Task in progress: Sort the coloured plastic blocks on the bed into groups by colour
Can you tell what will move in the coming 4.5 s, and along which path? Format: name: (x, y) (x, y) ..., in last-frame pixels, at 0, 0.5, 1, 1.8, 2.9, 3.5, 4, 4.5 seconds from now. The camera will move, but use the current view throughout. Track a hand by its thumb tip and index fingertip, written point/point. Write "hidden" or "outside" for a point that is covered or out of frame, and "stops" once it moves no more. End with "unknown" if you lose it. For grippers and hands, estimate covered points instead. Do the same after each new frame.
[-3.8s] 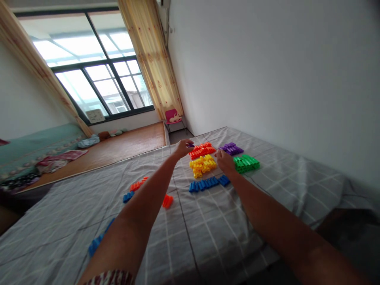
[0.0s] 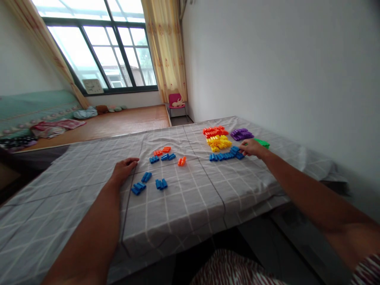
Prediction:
blue plastic block: (161, 184) (161, 184) (161, 184) (161, 184) (180, 175) (236, 152) (236, 152) hidden
right hand: (236, 148)/(239, 149) (231, 149)/(233, 147) (241, 156)/(237, 150) (227, 158)/(222, 152) (181, 186)/(175, 177) (234, 157)/(229, 151) (240, 157)/(231, 150) (217, 152)/(211, 147)

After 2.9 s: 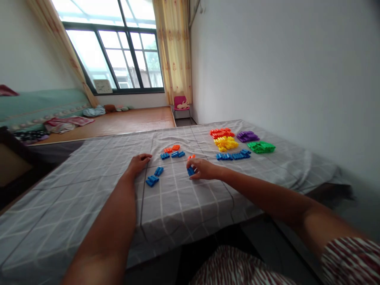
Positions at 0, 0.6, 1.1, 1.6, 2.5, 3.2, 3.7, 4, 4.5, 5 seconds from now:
blue plastic block: (191, 170) (242, 152) (243, 152) hidden hidden hidden hidden hidden hidden hidden
blue plastic block: (159, 171) (159, 171) (159, 171) (159, 171) (182, 172) (232, 152) hidden hidden hidden hidden
blue plastic block: (175, 154) (175, 154) (175, 154) (175, 154) (175, 154) (175, 154) (175, 154) (175, 156) (179, 164) (224, 153)
right hand: (191, 180)/(186, 171) (242, 156)/(236, 151) (246, 157)/(238, 150) (225, 151)/(219, 146) (182, 180)/(179, 173) (232, 157)/(230, 153) (183, 156)/(178, 153) (175, 161)/(173, 157) (180, 169)/(175, 164) (224, 157)/(221, 152)

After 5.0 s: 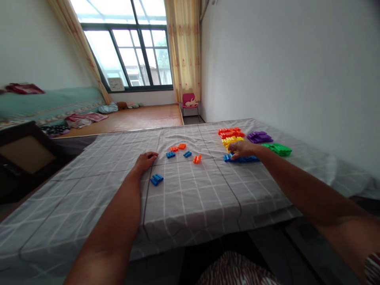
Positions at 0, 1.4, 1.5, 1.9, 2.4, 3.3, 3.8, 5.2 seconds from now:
blue plastic block: (156, 180) (156, 180) (156, 180) (156, 180) (156, 180) (156, 180) (158, 182) (237, 144)
blue plastic block: (188, 154) (200, 156) (216, 146) (241, 154) hidden hidden hidden hidden
blue plastic block: (170, 154) (172, 155) (172, 157) (171, 156) (176, 160) (236, 154) hidden hidden
left hand: (157, 157)/(159, 156) (172, 159)/(174, 155) (171, 160)/(173, 155) (171, 161)/(173, 154) (175, 165)/(176, 155) (170, 153)/(171, 154) (158, 179)/(162, 175) (177, 156)/(177, 153)
right hand: (233, 158)/(230, 153) (201, 163)/(199, 158) (215, 154)/(214, 148) (243, 159)/(241, 154) (184, 164)/(178, 157) (236, 156)/(232, 150) (204, 162)/(201, 160) (238, 150)/(235, 144)

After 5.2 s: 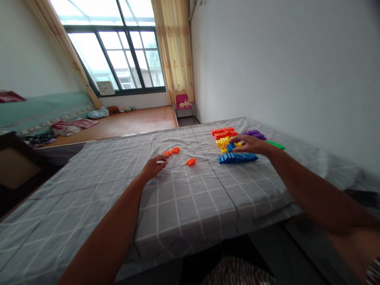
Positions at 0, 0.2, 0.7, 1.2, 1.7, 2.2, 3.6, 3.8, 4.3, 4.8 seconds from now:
blue plastic block: (231, 146) (248, 150) hidden hidden hidden hidden hidden hidden hidden hidden
orange plastic block: (191, 162) (191, 162) (191, 162) (191, 160) (195, 159) (225, 127) hidden hidden hidden hidden
orange plastic block: (176, 150) (176, 150) (176, 150) (176, 150) (176, 150) (176, 150) (201, 135) (226, 121) (227, 123) hidden
orange plastic block: (167, 154) (167, 154) (167, 154) (167, 154) (167, 154) (167, 154) (173, 157) (174, 157) (175, 156) (183, 153)
left hand: (169, 162)/(170, 159) (170, 163)/(170, 161) (167, 154)/(167, 152) (193, 166)/(194, 162) (191, 159)/(192, 152) (182, 155)/(183, 153) (173, 161)/(176, 158) (173, 161)/(176, 158) (174, 160)/(177, 155) (185, 158)/(180, 150)
right hand: (232, 152)/(229, 145) (252, 153)/(247, 148) (248, 148)/(244, 144) (206, 157)/(199, 154) (199, 162)/(190, 157) (228, 132)/(222, 128) (199, 137)/(200, 136) (221, 124)/(226, 126) (222, 126)/(225, 126) (184, 152)/(181, 148)

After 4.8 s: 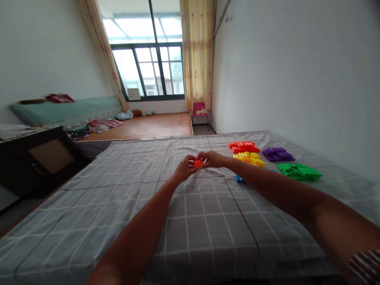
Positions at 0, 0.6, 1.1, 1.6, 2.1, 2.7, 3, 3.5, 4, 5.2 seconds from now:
orange plastic block: (198, 164) (235, 145) hidden hidden hidden hidden hidden hidden hidden hidden
pile of green blocks: (299, 171) (299, 171) (299, 171) (299, 171) (299, 171) (307, 172) (307, 171) (285, 174) (223, 167) (268, 177)
pile of blue blocks: (240, 179) (240, 179) (240, 179) (240, 179) (240, 179) (240, 179) (321, 173) (286, 175) (213, 169) (160, 173)
pile of yellow blocks: (251, 159) (251, 159) (251, 159) (251, 159) (251, 159) (251, 159) (251, 159) (251, 159) (213, 159) (187, 157)
left hand: (200, 169)/(196, 161) (198, 174)/(200, 168) (195, 171)/(198, 168) (200, 175)/(200, 167) (199, 171)/(199, 167) (214, 164)/(213, 160) (264, 183)/(267, 166) (255, 180)/(260, 169) (209, 173)/(211, 169) (251, 194)/(258, 186)
right hand: (200, 163)/(197, 158) (234, 147)/(233, 143) (230, 151)/(226, 148) (219, 184)/(214, 183) (296, 144)/(287, 150) (297, 153)/(296, 162) (290, 155)/(287, 160) (266, 162)/(260, 163) (218, 165)/(216, 161) (269, 183)/(260, 169)

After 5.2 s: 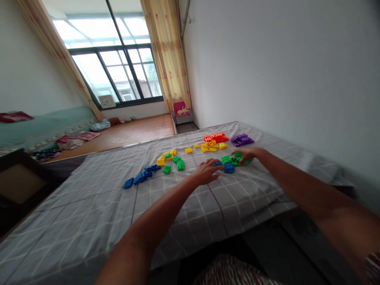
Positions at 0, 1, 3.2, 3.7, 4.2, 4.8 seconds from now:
pile of green blocks: (232, 160) (174, 163) (163, 164) (154, 165) stops
pile of yellow blocks: (167, 158) (167, 158) (162, 152) (172, 150) stops
pile of purple blocks: (242, 140) (241, 139) (171, 150) (161, 147) stops
pile of orange blocks: (216, 138) (216, 138) hidden (196, 159) (181, 159) (174, 160)
left hand: (219, 176)/(224, 169) (219, 167)/(223, 161) (173, 167)/(174, 164) (188, 175)/(191, 171) (199, 173)/(202, 169) (184, 171)/(187, 170)
right hand: (234, 165)/(229, 155) (238, 130)/(241, 130) unknown

